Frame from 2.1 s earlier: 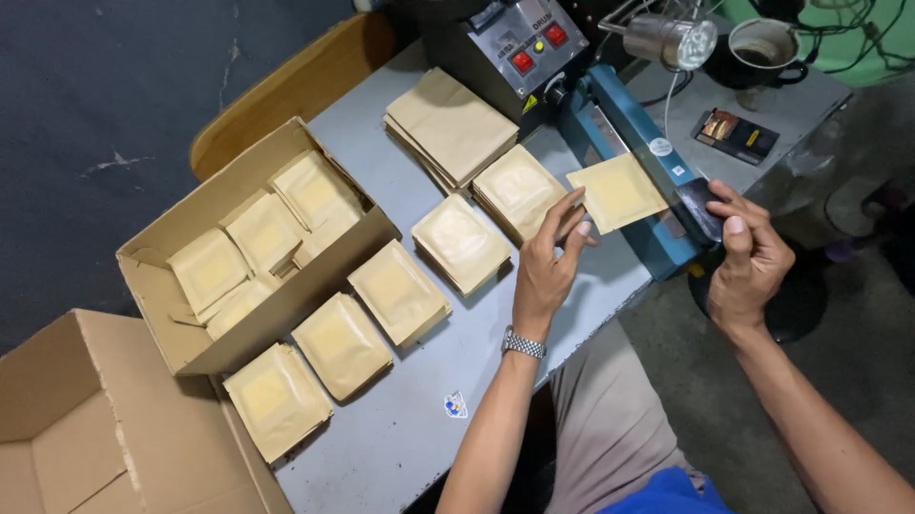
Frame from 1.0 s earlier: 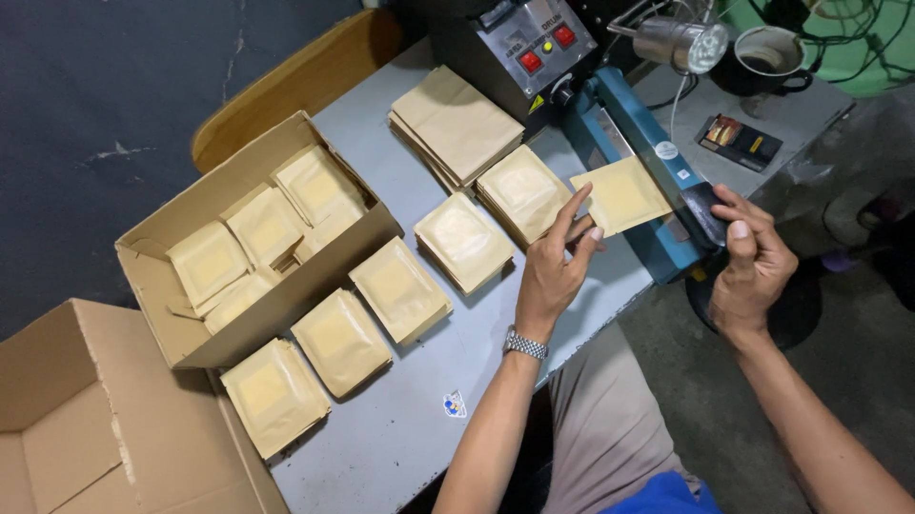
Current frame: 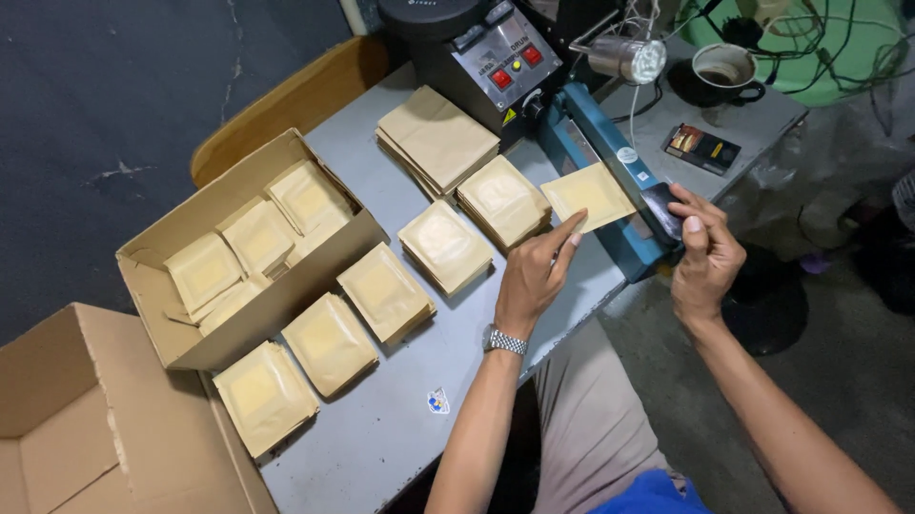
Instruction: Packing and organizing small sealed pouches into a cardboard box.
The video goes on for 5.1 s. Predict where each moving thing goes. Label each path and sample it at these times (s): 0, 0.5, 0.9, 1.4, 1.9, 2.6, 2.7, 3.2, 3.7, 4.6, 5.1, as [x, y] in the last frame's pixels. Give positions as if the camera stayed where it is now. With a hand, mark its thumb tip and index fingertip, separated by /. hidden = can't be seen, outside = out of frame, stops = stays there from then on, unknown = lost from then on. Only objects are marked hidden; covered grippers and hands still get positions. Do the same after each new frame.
tan paper pouch: [588, 197] [554, 237] [447, 298] [333, 315] [333, 302] [337, 301] [335, 301] [326, 289] [286, 272] [315, 252] [305, 307]
blue heat sealer lever with black grip: [629, 164] [638, 166] [651, 175] [651, 175] hidden hidden hidden hidden hidden hidden hidden
left hand: [579, 240]/[585, 216] [533, 271]/[535, 255] [454, 353]/[435, 363] [279, 344]/[288, 334] [292, 291]/[300, 294] [272, 299]/[295, 301] [296, 296]/[302, 303] [296, 294]/[315, 304] [301, 295]/[280, 291] [315, 293]/[323, 297] [274, 288]/[300, 295]
right hand: [687, 213]/[669, 205] [700, 204]/[685, 198] [516, 306]/[533, 258] [317, 289]/[321, 282] [319, 271]/[328, 266] [331, 258]/[341, 260] [330, 261]/[337, 261] [316, 240]/[316, 248] [317, 273]/[320, 278] [330, 218]/[329, 240] [305, 279]/[298, 284]

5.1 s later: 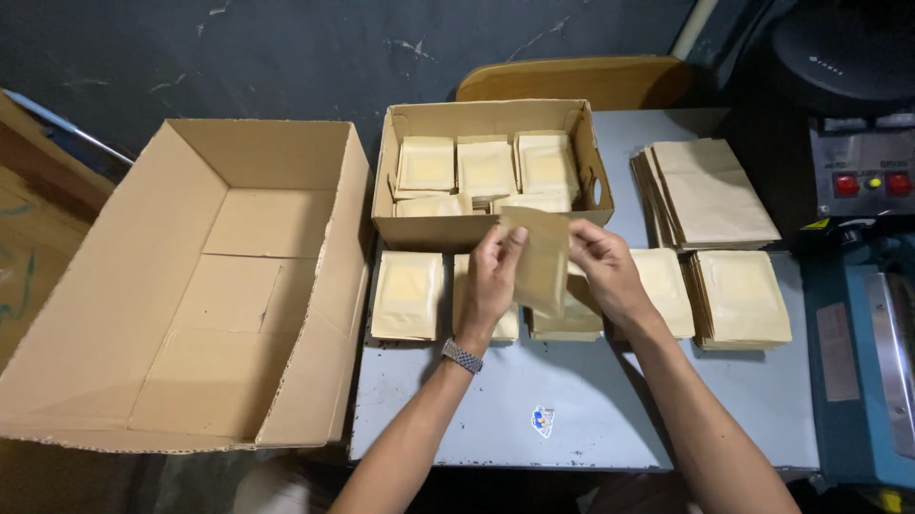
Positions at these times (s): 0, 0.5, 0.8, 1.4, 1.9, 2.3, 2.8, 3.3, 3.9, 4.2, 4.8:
tan paper pouch: [538, 260] [550, 264] [553, 271] [559, 271] [555, 268] [555, 266] [557, 270] [559, 273] [558, 272] [556, 280] [562, 266]
left hand: [536, 227]/[540, 246] [514, 228]/[527, 236] [544, 242]/[535, 253] [540, 243]/[536, 255] [535, 240]/[532, 252] [539, 245]/[533, 246] [540, 246]/[534, 253] [546, 249]/[540, 257] [543, 247]/[537, 255] [545, 247]/[543, 259] [531, 239]/[529, 258]
right hand: [556, 237]/[544, 236] [547, 250]/[556, 237] [543, 247]/[553, 245] [563, 235]/[572, 239] [561, 237]/[569, 236] [572, 230]/[576, 228] [570, 228]/[577, 232] [577, 223]/[581, 225] [575, 226]/[578, 227] [554, 241]/[560, 240] [596, 215]/[594, 227]

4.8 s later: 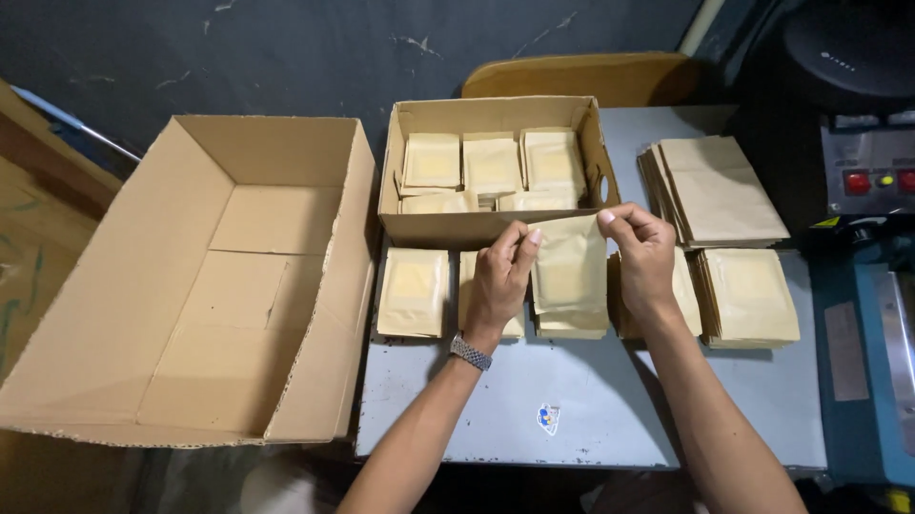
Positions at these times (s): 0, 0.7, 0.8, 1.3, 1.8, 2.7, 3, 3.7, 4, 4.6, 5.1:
tan paper pouch: [568, 264] [581, 219] [581, 218] [565, 186] [565, 197] [495, 290] stops
left hand: [536, 237]/[534, 256] [557, 248]/[542, 246] [553, 243]/[542, 240] [539, 238]/[528, 217] [513, 233]/[517, 221] [457, 243]/[458, 254] [460, 253]/[454, 266] [459, 253]/[454, 264] [458, 253]/[453, 264] [458, 251]/[453, 260] [453, 247]/[448, 256]
right hand: [602, 213]/[599, 224] [585, 211]/[591, 220] [590, 215]/[594, 217] [583, 219]/[584, 209] [576, 223]/[580, 222] [519, 277]/[514, 251] [515, 275]/[511, 251] [513, 272]/[510, 258] [512, 272]/[507, 261] [486, 315]/[485, 274] [488, 320]/[487, 278]

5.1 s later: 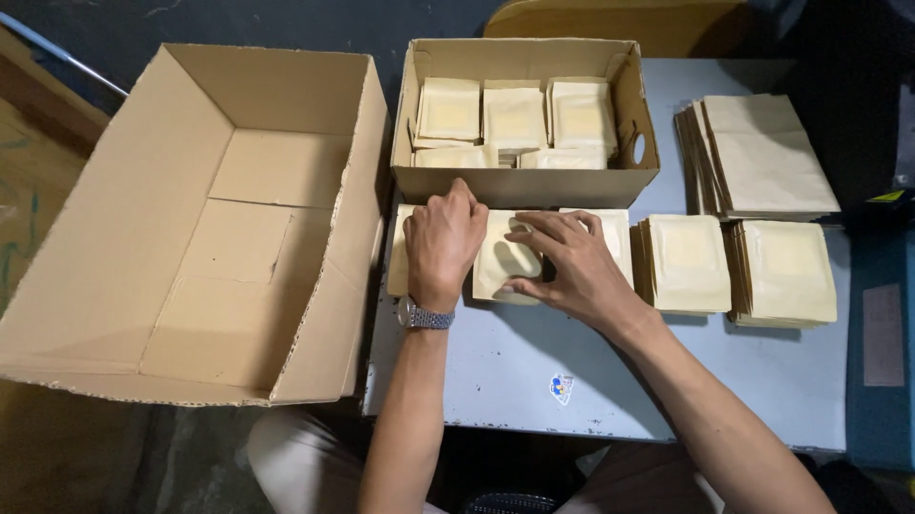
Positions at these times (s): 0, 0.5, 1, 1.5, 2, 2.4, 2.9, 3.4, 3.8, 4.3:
tan paper pouch: [455, 158] [455, 158] [455, 158] [454, 159] [457, 134] [535, 155] [610, 267] [657, 308] [700, 349] [696, 341]
left hand: [472, 205]/[466, 215] [447, 173]/[446, 166] [443, 174]/[442, 166] [437, 170]/[437, 164] [431, 172]/[435, 161] [472, 155]/[466, 139] [562, 246]/[569, 277] [611, 289]/[616, 315] [669, 336]/[665, 355] [665, 329]/[661, 337]
right hand: [506, 285]/[507, 240] [529, 246]/[525, 232] [554, 181]/[548, 175] [506, 148]/[502, 139] [493, 109]/[484, 106] [600, 127]/[596, 129] [660, 281]/[655, 315] [714, 326]/[709, 364] [784, 318]/[774, 339] [751, 362]/[737, 393]

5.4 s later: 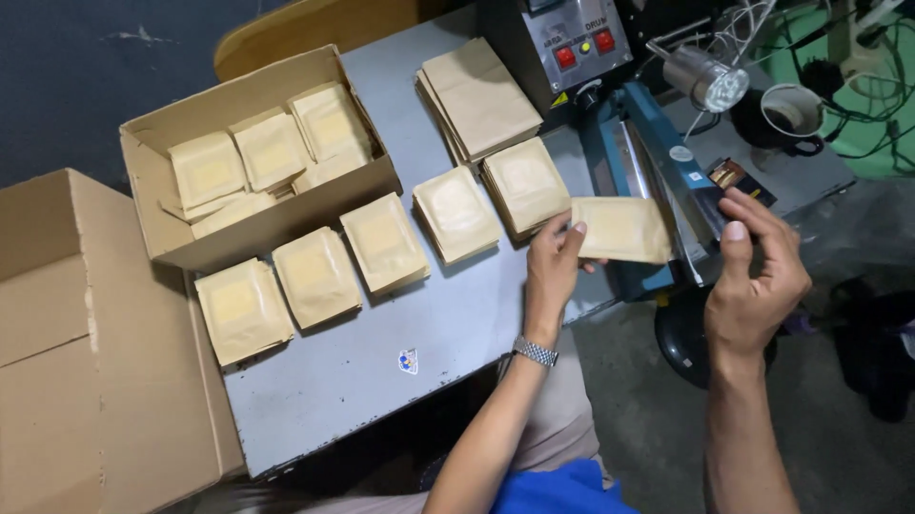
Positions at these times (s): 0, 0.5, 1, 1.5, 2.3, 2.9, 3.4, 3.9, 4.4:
tan paper pouch: [622, 230] [613, 203] [613, 201] [617, 195] [613, 200] stops
blue heat sealer lever with black grip: [683, 164] [674, 178] [669, 184] stops
left hand: [582, 224]/[581, 206] [582, 205]/[577, 189] [581, 204]/[569, 186] [570, 194]/[584, 163] [559, 231]/[585, 189] [556, 232]/[580, 187] [557, 234]/[581, 189] [563, 238]/[592, 195] [565, 239]/[594, 196]
right hand: [736, 221]/[726, 203] [712, 248]/[706, 226] [701, 261]/[695, 237] [697, 261]/[688, 237] [730, 278]/[689, 243] stops

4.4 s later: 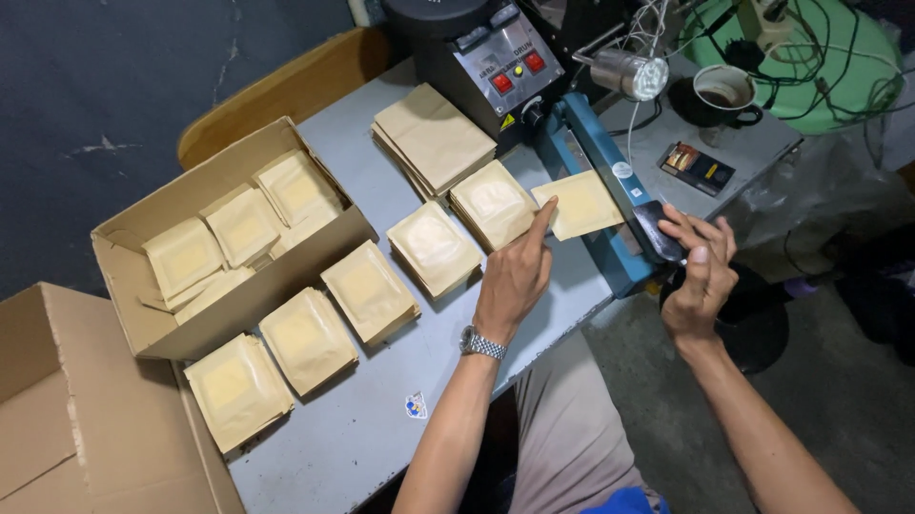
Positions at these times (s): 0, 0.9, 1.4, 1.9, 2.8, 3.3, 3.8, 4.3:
tan paper pouch: [579, 204] [577, 209] [557, 209] [579, 214] [573, 207] stops
blue heat sealer lever with black grip: [625, 178] [628, 172] [629, 152] [622, 152] [619, 175] stops
left hand: [538, 248]/[554, 201] [538, 235]/[551, 209] [527, 221]/[519, 218] [562, 241]/[551, 211] [568, 244]/[544, 197] [542, 229]/[538, 196] [529, 227]/[532, 196] [530, 228]/[532, 195]
right hand: [703, 249]/[660, 225] [686, 238]/[669, 213] [701, 203]/[693, 174] [690, 205]/[686, 169] [671, 247]/[666, 219] [673, 253]/[663, 231] [697, 264]/[659, 231] [692, 261]/[661, 232]

